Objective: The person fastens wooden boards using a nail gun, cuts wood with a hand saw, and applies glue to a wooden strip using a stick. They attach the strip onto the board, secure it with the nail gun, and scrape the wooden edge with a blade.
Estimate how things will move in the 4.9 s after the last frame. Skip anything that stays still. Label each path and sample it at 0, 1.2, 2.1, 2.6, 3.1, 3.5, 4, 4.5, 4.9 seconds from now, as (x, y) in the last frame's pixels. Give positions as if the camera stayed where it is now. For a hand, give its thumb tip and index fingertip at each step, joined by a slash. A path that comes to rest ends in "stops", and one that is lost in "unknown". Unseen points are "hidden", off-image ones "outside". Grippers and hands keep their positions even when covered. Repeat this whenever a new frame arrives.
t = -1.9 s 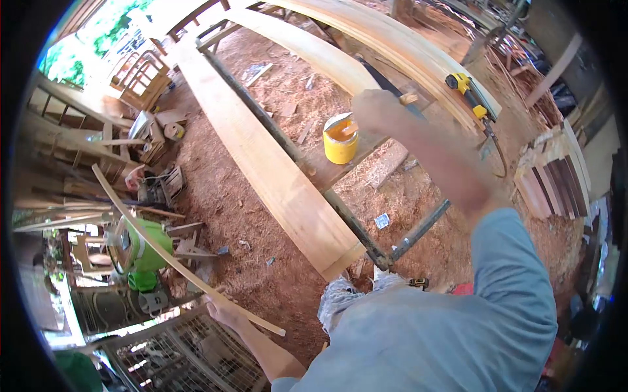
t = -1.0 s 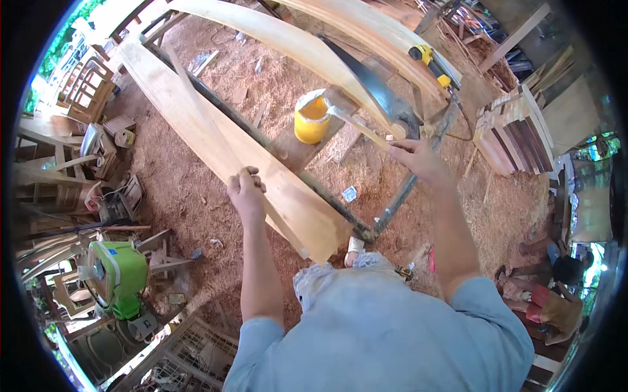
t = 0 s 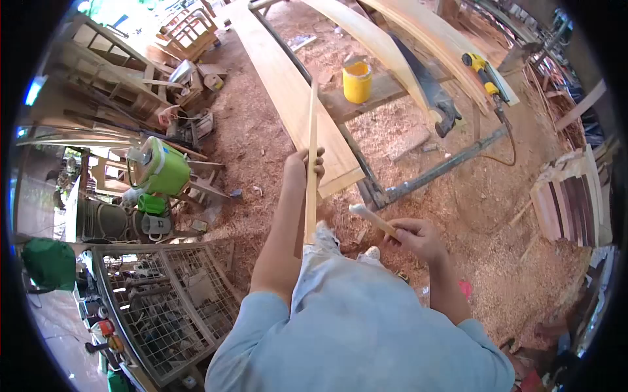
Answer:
long thin wooden strip: (312, 157) (273, 153) (272, 159) (268, 158) (269, 161) stops
flat wooden glue stick: (383, 224) (314, 227) (313, 224) (305, 219) (310, 219) (311, 209) (304, 237) (304, 226) (300, 224)
left hand: (309, 146)/(318, 149) (270, 139)/(276, 142) (268, 147)/(274, 146) (265, 148)/(271, 148) (264, 149)/(271, 149) (264, 151)/(271, 150) (264, 154)/(272, 152) stops
right hand: (398, 229)/(388, 226) (332, 233)/(323, 222) (334, 224)/(324, 216) (327, 222)/(316, 214) (330, 221)/(314, 212) (331, 212)/(315, 206) (317, 238)/(308, 230) (317, 221)/(310, 214) (315, 218)/(308, 211)

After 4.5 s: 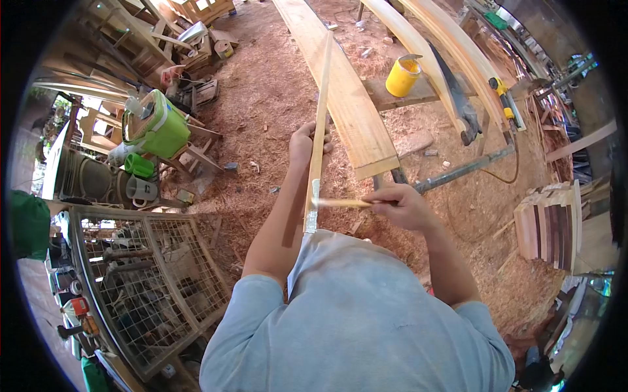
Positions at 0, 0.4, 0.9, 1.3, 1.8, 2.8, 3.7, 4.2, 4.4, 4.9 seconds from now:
flat wooden glue stick: (358, 204) (355, 201) (357, 187) (354, 171) (354, 188) (350, 208) (347, 166) (351, 166) (349, 186) (339, 187)
right hand: (374, 200)/(365, 192) (372, 196)/(364, 189) (371, 188)/(363, 180) (366, 179)/(359, 170) (368, 186)/(360, 177) (367, 212)/(358, 202) (363, 175)/(357, 168) (366, 175)/(360, 167) (362, 187)/(354, 178) (352, 200)/(345, 190)

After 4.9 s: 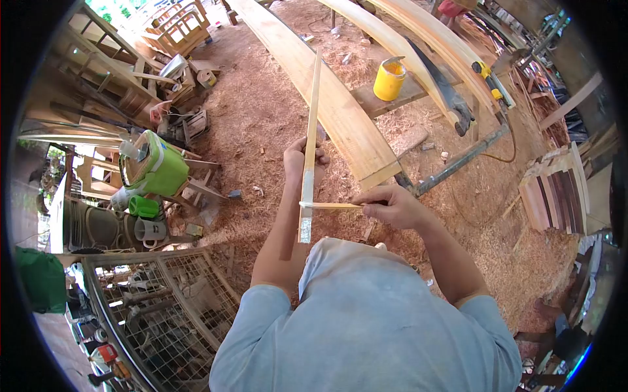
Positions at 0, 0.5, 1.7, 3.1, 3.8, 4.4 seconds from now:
long thin wooden strip: (310, 147) (292, 143) (400, 142) (460, 164) (454, 177) (446, 168)
flat wooden glue stick: (348, 206) (412, 148) (429, 67) stops
left hand: (306, 138)/(314, 137) (288, 142)/(294, 146) (330, 192)/(329, 192) (337, 156)/(335, 164) (351, 184)/(354, 194) (361, 219)/(357, 219)
right hand: (363, 215)/(354, 207) (423, 163)/(419, 161) (402, 201)/(392, 194) (480, 182)/(477, 172) (463, 178)/(457, 169) (453, 169)/(445, 163)

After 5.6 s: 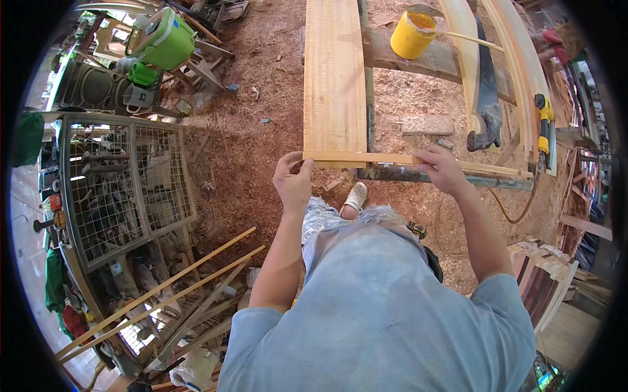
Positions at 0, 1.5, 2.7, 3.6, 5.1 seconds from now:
right hand: (423, 165)/(417, 153) (358, 151)/(361, 137) (394, 188)/(396, 168) (361, 148)/(369, 140) (334, 162)/(346, 122)

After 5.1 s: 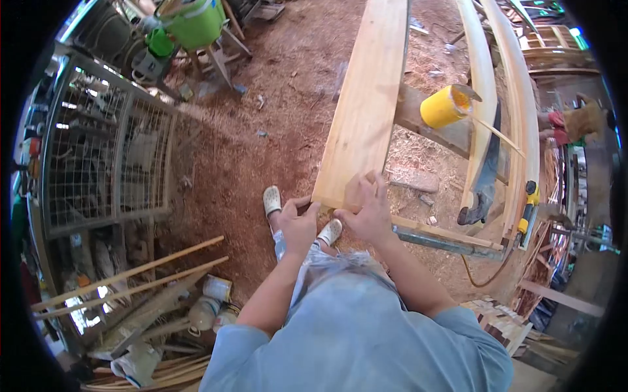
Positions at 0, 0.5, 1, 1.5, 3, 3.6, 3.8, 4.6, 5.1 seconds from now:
long thin wooden strip: (412, 225) (409, 224) (432, 231) (434, 231) (408, 219) (413, 224) (411, 223) stops
left hand: (316, 201)/(310, 198) (317, 200)/(310, 197) (314, 201)/(307, 192) (321, 197)/(312, 190) (307, 178)/(312, 200) (314, 171)/(317, 194) (314, 169)/(319, 195) (337, 194)/(320, 187) (351, 213)/(362, 192)
right hand: (340, 210)/(362, 175) (340, 202)/(365, 174) (339, 203)/(384, 171) (341, 203)/(385, 171) (344, 205)/(343, 203) stops

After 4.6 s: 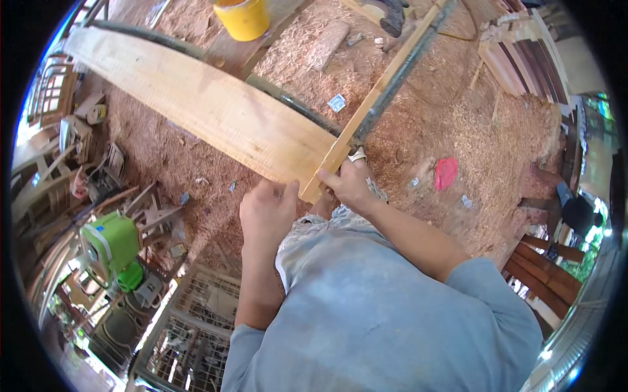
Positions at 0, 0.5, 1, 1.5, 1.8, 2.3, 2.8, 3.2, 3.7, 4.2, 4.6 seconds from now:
long thin wooden strip: (373, 98) (369, 101) (384, 77) (397, 66) (391, 72) (398, 61) (402, 59) (376, 92) (355, 109) (335, 131) (326, 136)
yellow pneumatic nail gun: outside outside outside outside outside outside (485, 172) (390, 263) (331, 250) (325, 237) (324, 235)
left hand: (304, 184)/(292, 191) (332, 163)/(313, 142) (325, 174)/(308, 151) (324, 175)/(309, 154) (323, 171)/(307, 151) (322, 175)/(309, 155) (328, 173)/(316, 145) (325, 172)/(317, 142) (324, 164)/(313, 137) (320, 164)/(313, 137) (310, 166)/(314, 140)
right hand: (320, 169)/(325, 160) (319, 174)/(321, 162) (309, 187)/(315, 169) (451, 55)/(446, 58) outside outside (474, 159)/(476, 155) (379, 275)/(390, 242) (317, 265)/(330, 226) (318, 257)/(323, 218) (313, 256)/(318, 228)

